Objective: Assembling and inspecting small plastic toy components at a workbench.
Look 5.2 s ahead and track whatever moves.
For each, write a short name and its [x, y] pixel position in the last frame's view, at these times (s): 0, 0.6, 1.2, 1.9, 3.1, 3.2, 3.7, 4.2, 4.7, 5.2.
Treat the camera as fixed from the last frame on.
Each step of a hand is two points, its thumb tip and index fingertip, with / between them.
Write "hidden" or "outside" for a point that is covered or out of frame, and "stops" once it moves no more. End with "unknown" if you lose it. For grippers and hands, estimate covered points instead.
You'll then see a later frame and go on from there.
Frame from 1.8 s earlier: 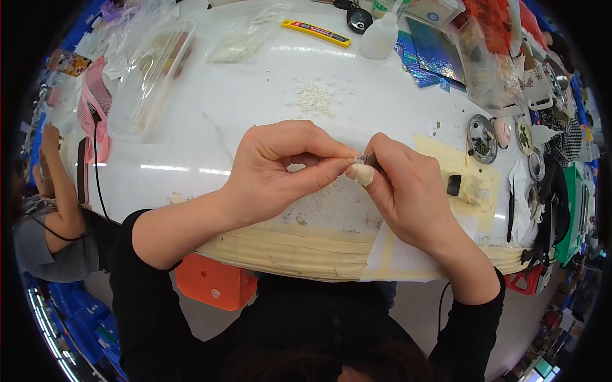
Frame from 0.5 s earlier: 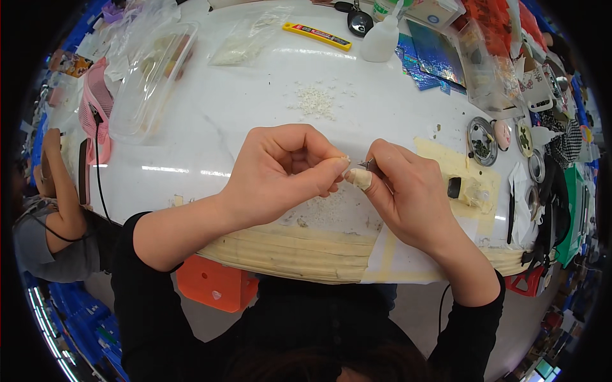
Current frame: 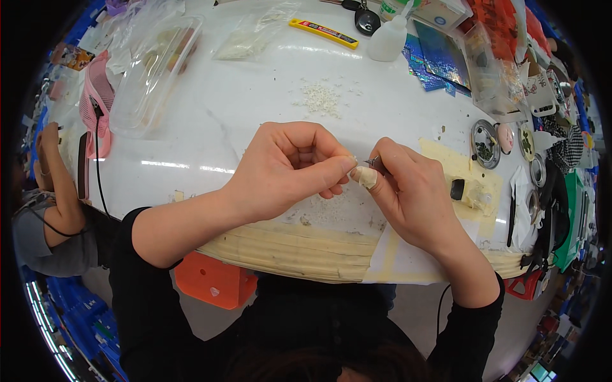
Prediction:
small metal trimming blade: [375, 162] [375, 165] [376, 167] [376, 168] [397, 162] [398, 162] [401, 160] [380, 171] [378, 170] [375, 177]
tiny white plastic part: [355, 159] [365, 163] [366, 165] [362, 164] [363, 178] stops
left hand: [345, 163]/[346, 168] [341, 170]/[358, 161] [340, 170]/[358, 160] [344, 170]/[351, 165] [353, 180]/[349, 184] [352, 182]/[350, 187] [353, 182]/[353, 184] [351, 173]/[358, 174] [351, 176]/[356, 176] [350, 180]/[355, 180]
right hand: [364, 176]/[381, 170] [362, 178]/[381, 172] [363, 178]/[382, 172] [365, 177]/[382, 173] [369, 173]/[364, 180] [368, 174]/[364, 181] [372, 170]/[369, 178] [360, 186]/[387, 176] [359, 187]/[384, 177] [362, 191]/[385, 183]

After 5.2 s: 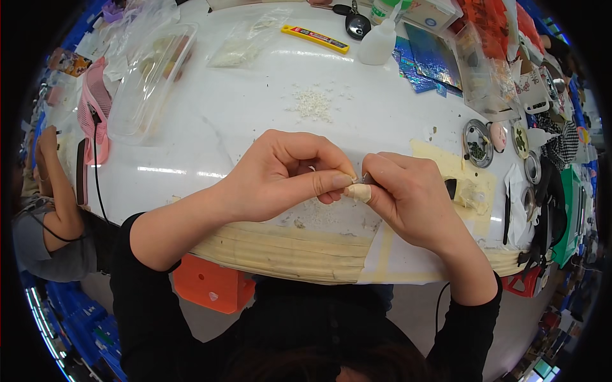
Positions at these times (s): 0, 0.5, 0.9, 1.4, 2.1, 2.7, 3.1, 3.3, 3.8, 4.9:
small metal trimming blade: [366, 179] [399, 160] [392, 166] [391, 166] [392, 165] [406, 147] [403, 148] [402, 148] [403, 152] [398, 169]
tiny white plastic part: hidden hidden hidden hidden hidden hidden hidden hidden [337, 150] [345, 163]
left hand: [342, 182]/[347, 182] [340, 175]/[337, 182] [346, 183]/[339, 190] [345, 187]/[339, 191] [344, 185]/[338, 192] [305, 143]/[300, 139] [296, 205]/[295, 198] [302, 191]/[295, 180] [330, 152]/[323, 152] [332, 164]/[336, 125]
right hand: [354, 193]/[376, 185] [363, 171]/[368, 169] [361, 175]/[359, 182] [361, 177]/[369, 190] [365, 174]/[362, 185] [378, 154]/[367, 159] [377, 153]/[368, 162] [376, 151]/[367, 161] [373, 158]/[366, 160] [367, 180]/[359, 165]

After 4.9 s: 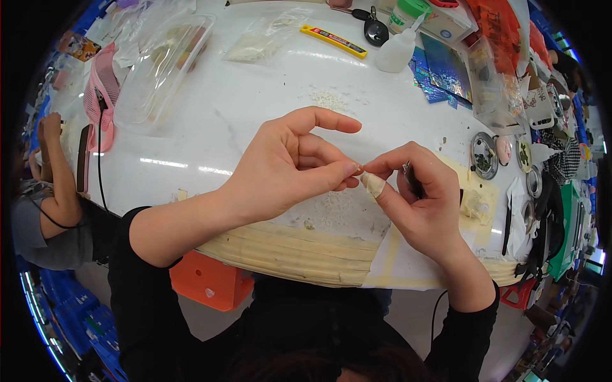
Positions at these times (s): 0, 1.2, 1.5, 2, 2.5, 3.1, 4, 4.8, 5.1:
small metal trimming blade: [410, 176] [386, 174] [380, 178] [377, 180] [374, 183] [382, 176] [374, 180] [407, 201] [403, 203]
tiny white plastic part: [360, 167] [361, 171] [366, 178] [365, 179] [362, 181] [358, 168] [361, 182] [359, 159] [355, 160]
left hand: [348, 167]/[352, 129] [345, 181]/[350, 179] [340, 181]/[358, 175] [339, 181]/[358, 174] [337, 183]/[353, 176] [351, 165]/[346, 175] [347, 185]/[348, 187] [351, 159]/[351, 166] [352, 166]/[356, 173]
right hand: [379, 185]/[373, 170] [362, 194]/[386, 181] [363, 186]/[389, 182] [364, 187]/[387, 182] [368, 188]/[386, 183] [370, 183]/[390, 179] [366, 191]/[384, 184] [388, 182]/[372, 160] [384, 182]/[365, 158]

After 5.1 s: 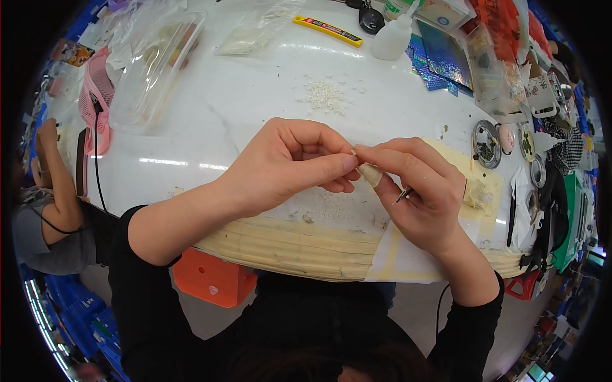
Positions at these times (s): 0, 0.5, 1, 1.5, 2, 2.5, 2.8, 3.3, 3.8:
small metal trimming blade: [404, 194] [403, 187] [406, 191] [388, 169] [376, 171] [376, 171] [376, 172] [374, 178] [375, 173]
tiny white plastic part: [354, 151] [357, 160] [361, 161] [357, 164] [362, 172] stops
left hand: [350, 157]/[355, 164] [347, 170]/[355, 166] [341, 171]/[351, 161] [332, 169]/[349, 161] [332, 175]/[354, 167] stops
right hand: [385, 173]/[364, 148] [385, 174]/[371, 157] [384, 177]/[374, 162] [369, 183]/[373, 160] [366, 175]/[388, 171] [368, 177]/[388, 171] stops

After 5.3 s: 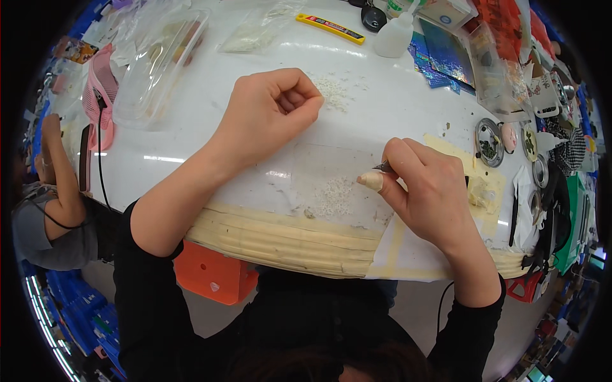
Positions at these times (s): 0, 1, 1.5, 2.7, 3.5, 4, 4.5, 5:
small metal trimming blade: [383, 168] [382, 167] [394, 164] [391, 182] [400, 172] [393, 180] [394, 175] [389, 161]
tiny white plastic part: hidden hidden [355, 152] [363, 165] [356, 150] [358, 158] [362, 157] [357, 151]
left hand: [316, 102]/[314, 106] [316, 195]/[315, 187] [343, 150]/[355, 146] [352, 165]/[355, 165] [347, 152]/[347, 153] [351, 158]/[349, 161] [351, 158]/[356, 159] [343, 161]/[345, 152]
right hand: [367, 179]/[393, 169] [362, 173]/[393, 170] [376, 174]/[390, 165] [383, 177]/[374, 159] [380, 167]/[377, 150] [383, 173]/[368, 152] [378, 170]/[376, 154] [366, 176]/[378, 156]

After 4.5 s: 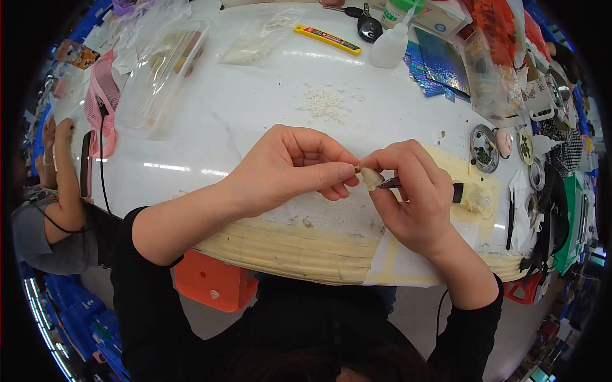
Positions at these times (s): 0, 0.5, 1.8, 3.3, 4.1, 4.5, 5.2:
small metal trimming blade: [389, 183] [385, 171] [367, 181] [389, 199] [405, 193] [407, 193] [381, 167]
tiny white plastic part: [358, 167] [353, 161] [356, 181] [351, 164] [357, 175] [360, 168] [354, 160]
left hand: [348, 168]/[352, 169] [339, 171]/[341, 162] [334, 179]/[349, 173] [341, 168]/[342, 165] [345, 167]/[352, 171] [348, 168]/[353, 171] [339, 167]/[342, 166]
right hand: [374, 179]/[371, 164] [362, 186]/[373, 165] [358, 188]/[378, 182] [376, 185]/[367, 168] [381, 183]/[368, 169] [378, 179]/[366, 163] [361, 186]/[366, 161]

